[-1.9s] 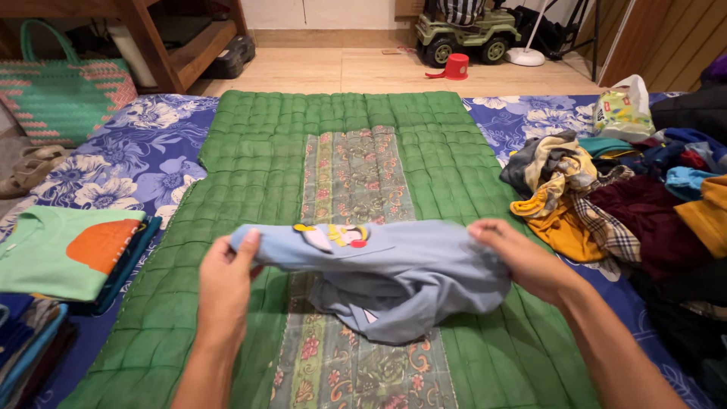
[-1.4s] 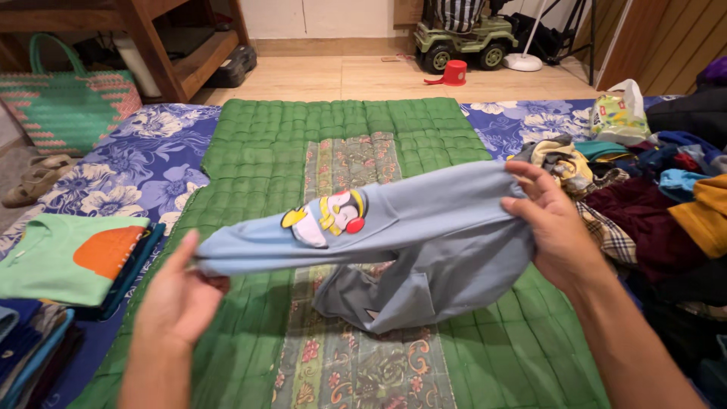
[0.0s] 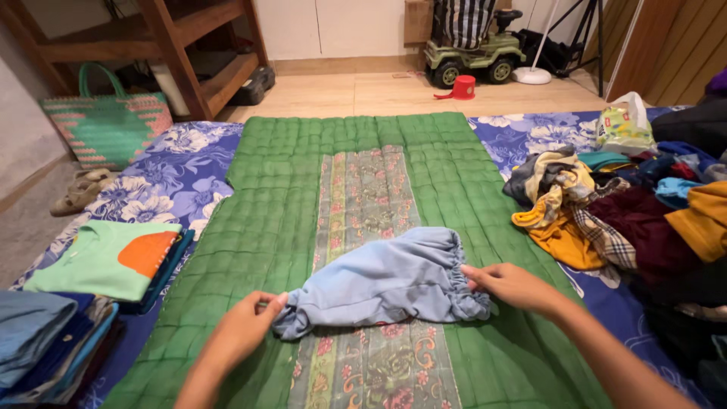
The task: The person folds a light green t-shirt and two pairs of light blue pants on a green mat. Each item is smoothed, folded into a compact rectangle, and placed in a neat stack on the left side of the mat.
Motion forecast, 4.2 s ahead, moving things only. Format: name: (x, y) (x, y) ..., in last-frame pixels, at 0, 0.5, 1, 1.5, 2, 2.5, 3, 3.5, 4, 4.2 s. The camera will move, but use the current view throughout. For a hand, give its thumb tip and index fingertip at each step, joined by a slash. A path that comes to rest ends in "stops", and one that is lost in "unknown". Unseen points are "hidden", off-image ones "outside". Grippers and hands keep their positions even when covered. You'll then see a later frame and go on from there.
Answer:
light blue pants with penguin print: (386, 281) (401, 276) (395, 273) (397, 278) (363, 133) (414, 275) (417, 278) (422, 276) (405, 280) (404, 269)
left hand: (282, 299)/(276, 304) (312, 299)/(300, 306) (290, 282)/(295, 276) (280, 282)/(272, 268) (169, 138)/(157, 111) (258, 302)/(261, 286) (313, 233)/(312, 226) (341, 213)/(332, 210) (277, 254)/(282, 259) (267, 241)/(271, 238)
right hand: (469, 272)/(473, 292) (484, 242)/(468, 243) (487, 243)/(472, 248) (480, 239)/(467, 247) (453, 52)/(439, 66) (500, 284)/(495, 277) (488, 235)/(490, 250) (488, 245)/(478, 256) (493, 223)/(478, 229) (505, 219)/(489, 216)

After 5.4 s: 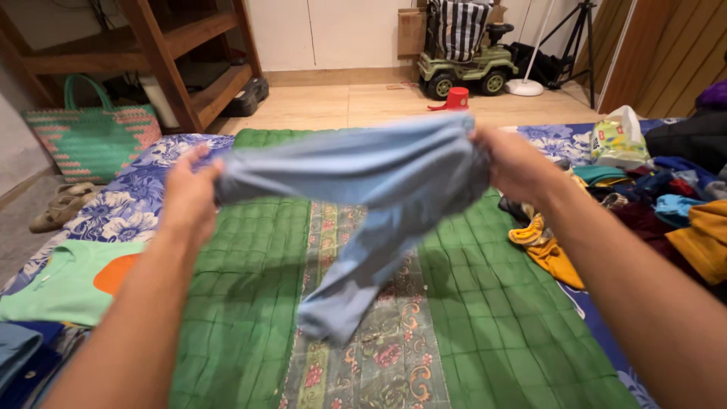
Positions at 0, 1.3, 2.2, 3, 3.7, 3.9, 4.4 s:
light blue pants with penguin print: (381, 199) (401, 307) (370, 206) (397, 207) (390, 215) (396, 207) (425, 210)
left hand: (222, 162)/(209, 144) (446, 337)/(438, 316) (289, 80)/(292, 85) (307, 72)/(280, 73) (292, 72)/(301, 72) (307, 96)/(311, 82) (305, 55)/(303, 68)
right hand: (469, 137)/(456, 141) (480, 300)/(471, 272) (448, 67)/(431, 60) (496, 42)/(497, 32) (504, 61)/(495, 52) (516, 44)/(500, 47) (534, 41)/(512, 28)

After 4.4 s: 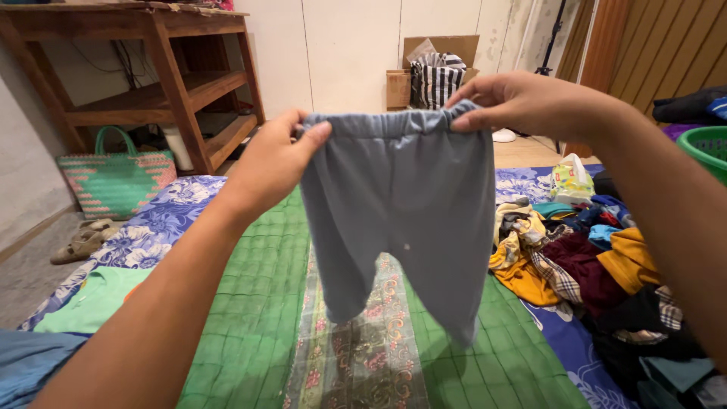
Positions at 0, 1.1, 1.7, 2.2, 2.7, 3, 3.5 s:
light blue pants with penguin print: (395, 222) (387, 235) (228, 246) (381, 313) (387, 312) stops
left hand: (323, 130)/(320, 135) (308, 169)/(310, 176) (326, 217)/(304, 203) (466, 350)/(456, 334) (460, 333)/(444, 322) (318, 248)/(310, 246) (310, 249)/(305, 253)
right hand: (458, 122)/(449, 112) (410, 124)/(405, 124) (358, 179)/(350, 171) (448, 272)/(440, 266) (467, 270)/(461, 263) (418, 289)/(425, 270) (414, 293)/(419, 270)

